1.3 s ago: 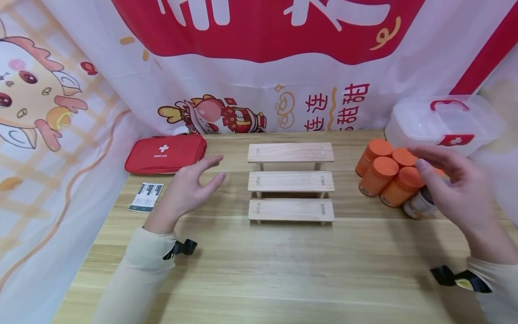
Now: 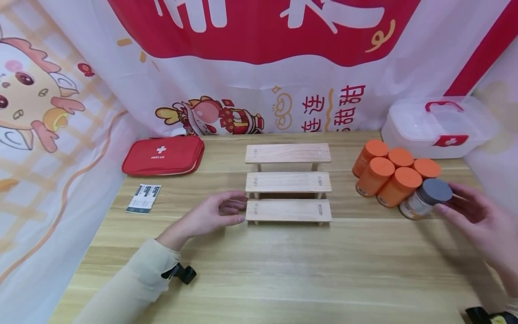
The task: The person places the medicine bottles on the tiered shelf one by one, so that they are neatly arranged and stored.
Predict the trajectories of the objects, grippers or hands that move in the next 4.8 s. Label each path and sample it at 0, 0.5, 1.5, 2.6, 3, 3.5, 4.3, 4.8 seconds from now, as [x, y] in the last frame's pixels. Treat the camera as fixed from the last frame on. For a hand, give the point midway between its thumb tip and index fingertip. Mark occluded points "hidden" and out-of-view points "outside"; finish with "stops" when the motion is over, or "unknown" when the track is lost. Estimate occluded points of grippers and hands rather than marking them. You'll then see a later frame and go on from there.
white bottle with gray cap: [425, 199] [425, 199] [429, 202] [456, 185] [426, 169] [388, 162] [349, 151] [323, 147]
right hand: [436, 193] [425, 194] [432, 197] [464, 167] [432, 153] [393, 151] [350, 142] [324, 137]

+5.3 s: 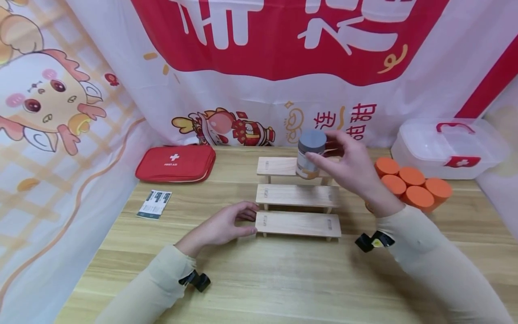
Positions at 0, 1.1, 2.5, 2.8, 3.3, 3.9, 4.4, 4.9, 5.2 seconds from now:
white bottle with gray cap: [310, 155] [280, 149] stops
right hand: [308, 146] [278, 140] [289, 139] [298, 141] [324, 150] [371, 159] [412, 170] [443, 177] [447, 183]

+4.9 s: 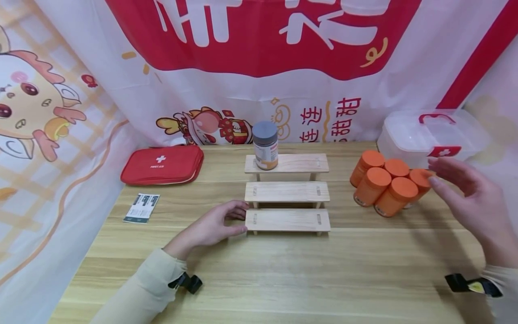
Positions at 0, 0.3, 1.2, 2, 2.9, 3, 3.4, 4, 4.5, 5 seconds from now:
orange medicine bottle: [418, 184] [418, 184] [418, 184] [417, 185] [420, 188] [423, 187] [428, 187] [435, 186] [444, 181] [444, 172]
right hand: [425, 169] [430, 174] [413, 182] [416, 184] [419, 185] [421, 185] [430, 181] [439, 176] [451, 168] [451, 158]

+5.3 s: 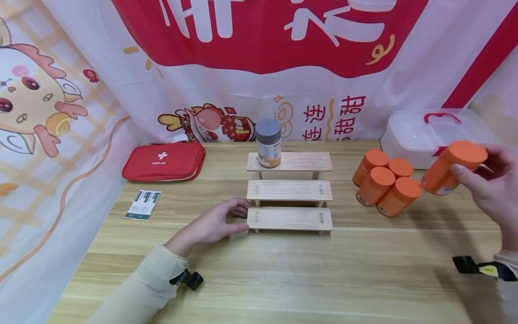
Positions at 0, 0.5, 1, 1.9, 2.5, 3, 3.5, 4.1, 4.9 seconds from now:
orange medicine bottle: [452, 168] [442, 161] [418, 151] [370, 142] [335, 142] [313, 144] stops
right hand: [456, 152] [445, 145] [421, 140] [368, 128] [334, 128] [313, 132] [307, 134] [308, 134] [319, 132]

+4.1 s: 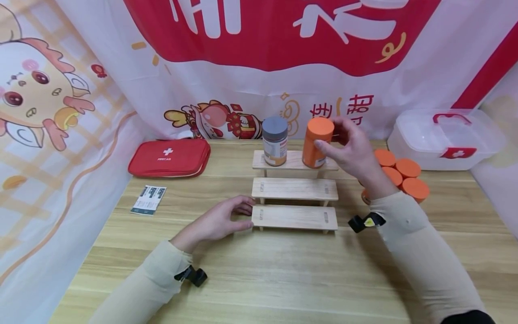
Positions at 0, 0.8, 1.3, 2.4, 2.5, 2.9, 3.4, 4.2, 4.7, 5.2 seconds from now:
right hand: [315, 133] [327, 130] [351, 134] [409, 160] [415, 163] [431, 176] [425, 191] [411, 193] stops

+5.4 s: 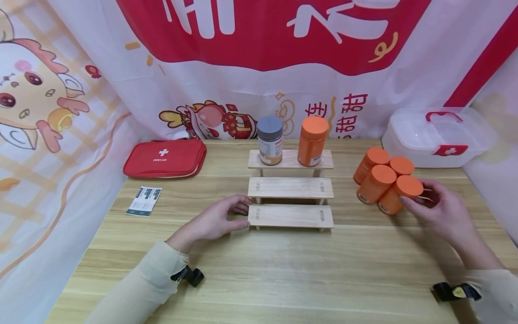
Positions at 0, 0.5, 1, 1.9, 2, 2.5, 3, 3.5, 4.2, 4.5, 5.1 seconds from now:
orange medicine bottle: [400, 194] [403, 195] [409, 196] [407, 196] [403, 195] [385, 192] [364, 186] [342, 184] [314, 180] [298, 180] [277, 176]
right hand: [401, 190] [406, 191] [412, 193] [409, 192] [406, 191] [387, 188] [367, 181] [343, 178] [315, 175] [298, 174] [275, 169]

